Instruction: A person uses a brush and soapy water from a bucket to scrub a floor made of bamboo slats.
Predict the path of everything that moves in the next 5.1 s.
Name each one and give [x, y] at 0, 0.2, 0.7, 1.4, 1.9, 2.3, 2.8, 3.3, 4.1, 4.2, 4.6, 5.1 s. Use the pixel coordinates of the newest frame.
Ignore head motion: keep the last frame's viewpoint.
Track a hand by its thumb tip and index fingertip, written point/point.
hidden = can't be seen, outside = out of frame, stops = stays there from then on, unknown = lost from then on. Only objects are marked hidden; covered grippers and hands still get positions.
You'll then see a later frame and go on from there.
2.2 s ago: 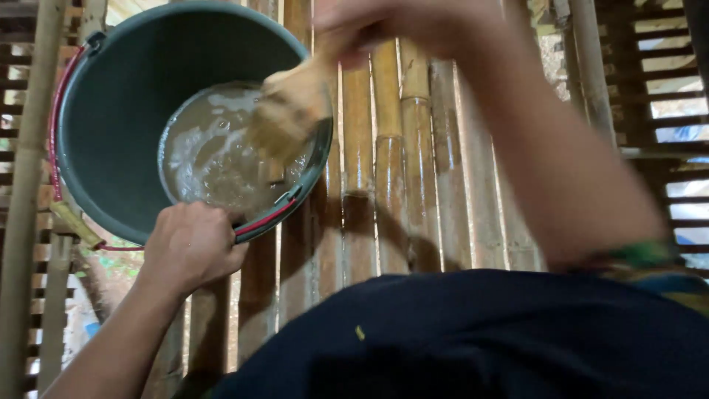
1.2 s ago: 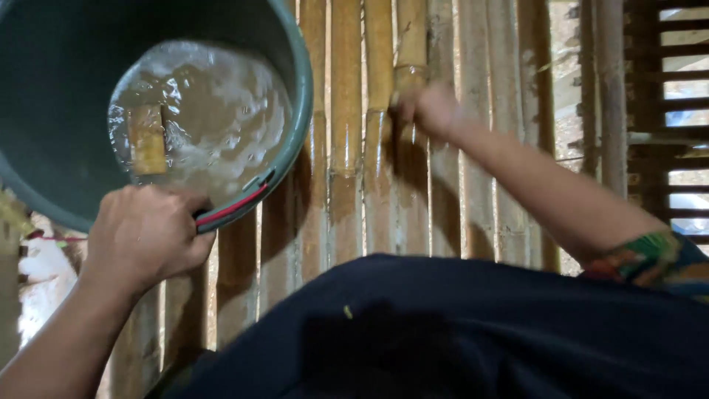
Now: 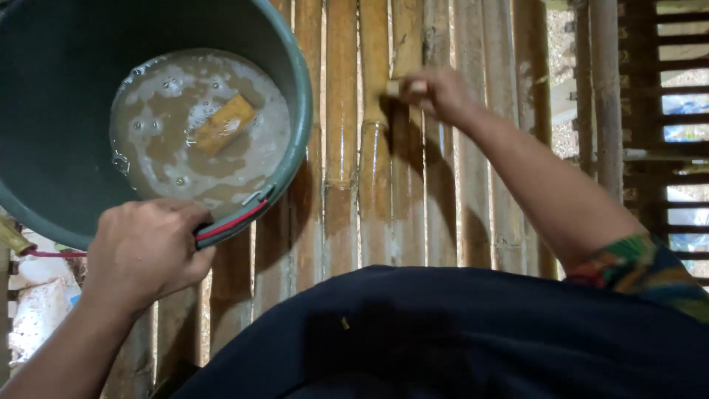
green plastic bucket with red handle: [146, 111] [147, 110] [143, 107] [134, 105] [127, 98] [98, 92] [102, 103] [93, 92] [102, 83] [103, 84] [107, 81] [113, 79]
wooden-handled paintbrush: [399, 89] [402, 110] [420, 97] [380, 146] [305, 217] [292, 138] [275, 186] [310, 180] [197, 119] [174, 112] [329, 134] [338, 91]
left hand: [204, 249]/[187, 240] [190, 251]/[182, 237] [189, 248]/[179, 239] [193, 248]/[188, 234] [177, 253]/[175, 235] [116, 239]/[124, 207] [110, 235]/[120, 212] [107, 233]/[115, 213] [177, 223]/[178, 201] [176, 222]/[169, 204] [169, 221]/[188, 189] [172, 216]/[177, 207]
right hand: [405, 97]/[401, 101] [420, 132]/[402, 128] [429, 104]/[421, 105] [384, 145]/[383, 160] [322, 247]/[318, 240] [300, 178]/[289, 175] [284, 220]/[288, 218] [328, 192]/[326, 199] [186, 107]/[181, 111] [171, 87]/[163, 78] [344, 114]/[337, 124] [345, 107]/[332, 98]

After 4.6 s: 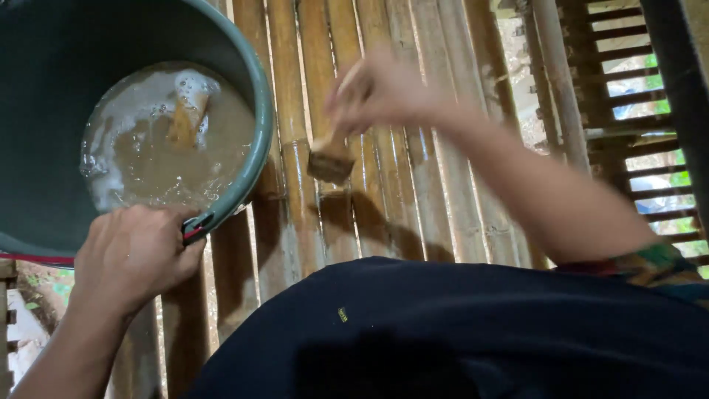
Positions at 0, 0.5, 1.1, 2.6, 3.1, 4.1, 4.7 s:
green plastic bucket with red handle: [120, 116] [125, 114] [111, 126] [130, 129] [153, 129] [143, 122] [146, 124]
wooden-handled paintbrush: [336, 142] [328, 106] [290, 143] [348, 208] [396, 217] [404, 87] [368, 102]
left hand: [189, 244]/[201, 211] [192, 238]/[192, 230] [208, 247]/[200, 213] [196, 244]/[197, 223] [204, 246]/[192, 220] [198, 250]/[186, 228] [190, 261]/[184, 239]
right hand: [347, 123]/[343, 132] [335, 120]/[322, 113] [287, 151]/[281, 157] [361, 205]/[354, 212] [410, 213]/[409, 217] [413, 81]/[405, 90] [370, 103]/[367, 107]

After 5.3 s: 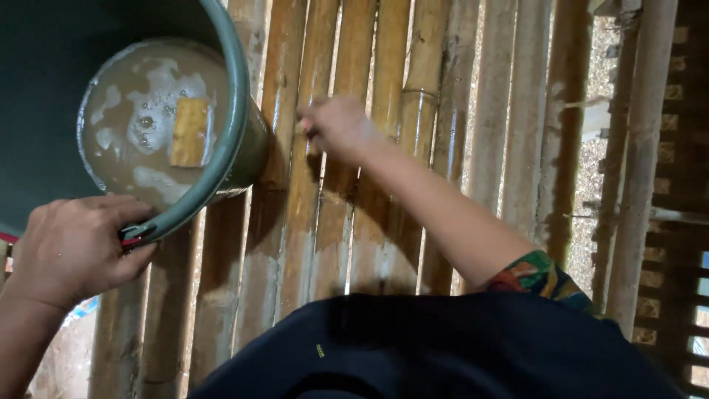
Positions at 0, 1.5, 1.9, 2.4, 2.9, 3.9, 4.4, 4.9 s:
green plastic bucket with red handle: [113, 109] [60, 107] [40, 104] [55, 120] [60, 122] [71, 121] [72, 125] [87, 125]
wooden-handled paintbrush: [307, 124] [233, 263] [226, 270] [286, 255] [323, 179] [345, 271] [390, 224] [424, 150]
left hand: [150, 244]/[148, 222] [142, 238]/[132, 234] [134, 237]/[128, 235] [136, 243]/[124, 240] [141, 236]/[104, 242] [140, 233]/[113, 243] [140, 239]/[95, 251] [140, 236]/[103, 245]
right hand: [315, 149]/[309, 144] [239, 279]/[237, 278] [223, 311]/[221, 302] [297, 271]/[294, 274] [343, 211]/[333, 212] [350, 295]/[343, 289] [397, 252]/[396, 245] [418, 176]/[420, 177]

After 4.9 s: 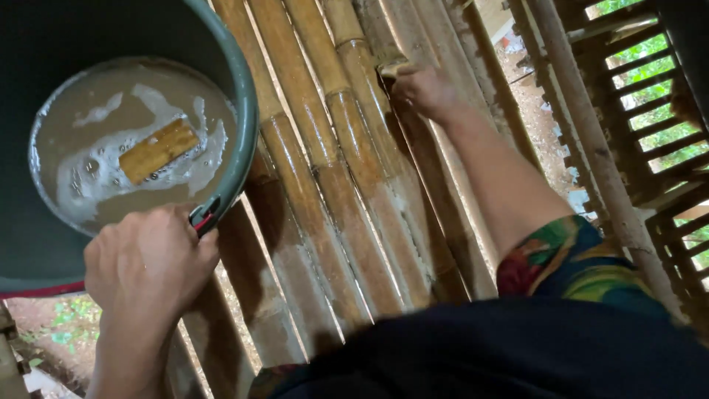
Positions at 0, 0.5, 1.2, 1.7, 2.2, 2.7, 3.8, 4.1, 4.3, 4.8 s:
green plastic bucket with red handle: [116, 133] [107, 122] [56, 118] [37, 128] [32, 124] [89, 121] [109, 125] [116, 123] [102, 125] [83, 138]
wooden-handled paintbrush: [394, 72] [422, 127] [419, 131] [177, 132] [369, 13] [378, 29] [393, 188] [349, 88] [354, 117] [295, 80]
left hand: [210, 230]/[177, 256] [212, 230]/[179, 248] [216, 230]/[195, 241] [202, 229]/[184, 239] [190, 236]/[178, 255] [213, 234]/[185, 244] [199, 225]/[181, 245] [194, 229]/[172, 247] [183, 226]/[180, 245] [210, 227]/[185, 239]
right hand: [399, 97]/[401, 98] [427, 149]/[425, 136] [428, 141]/[425, 142] [142, 88]/[144, 98] [393, 20]/outside [391, 33]/[389, 39] [411, 205]/[412, 213] [357, 112]/[354, 119] [365, 144]/[375, 156] [297, 97]/[300, 101]

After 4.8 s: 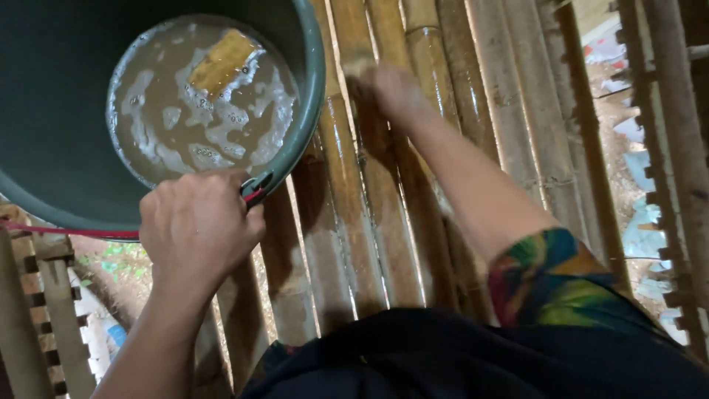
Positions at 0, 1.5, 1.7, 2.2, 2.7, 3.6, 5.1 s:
green plastic bucket with red handle: [153, 102] [158, 106] [161, 104] [201, 91] [227, 78] [218, 91] [219, 95]
wooden-handled paintbrush: [361, 69] [339, 236] [363, 160] [398, 186] [431, 138] [435, 140] [366, 99]
left hand: [255, 208]/[230, 215] [249, 205]/[234, 207] [245, 208]/[226, 217] [302, 188]/[283, 190] [318, 214]/[294, 214] [307, 233]/[290, 212] [305, 235]/[286, 224]
right hand: [360, 87]/[362, 92] [348, 256]/[348, 261] [374, 183]/[375, 191] [411, 222]/[404, 221] [444, 161]/[447, 158] [448, 133]/[447, 144] [379, 136]/[362, 139]

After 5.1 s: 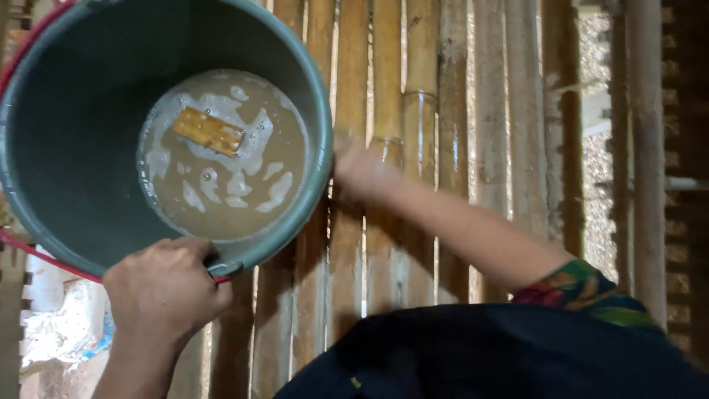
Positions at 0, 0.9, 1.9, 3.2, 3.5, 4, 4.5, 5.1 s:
green plastic bucket with red handle: [166, 135] [149, 204] [132, 231] [147, 231] [144, 230] [152, 232] [135, 230] [119, 221]
wooden-handled paintbrush: [340, 150] [338, 222] [274, 116] [415, 261] [431, 126] [467, 234] [397, 198] [307, 249]
left hand: [218, 280]/[209, 262] [193, 350]/[184, 322] [138, 354]/[139, 343] [181, 385]/[172, 355] [174, 385]/[169, 354] [178, 386]/[170, 354] [183, 383]/[172, 355] [138, 375]/[141, 357]
right hand: [347, 186]/[328, 186] [346, 229]/[341, 230] [279, 146]/[264, 150] [437, 259]/[432, 271] [436, 139]/[426, 136] [477, 230]/[472, 234] [424, 219]/[407, 218] [317, 269]/[317, 274]

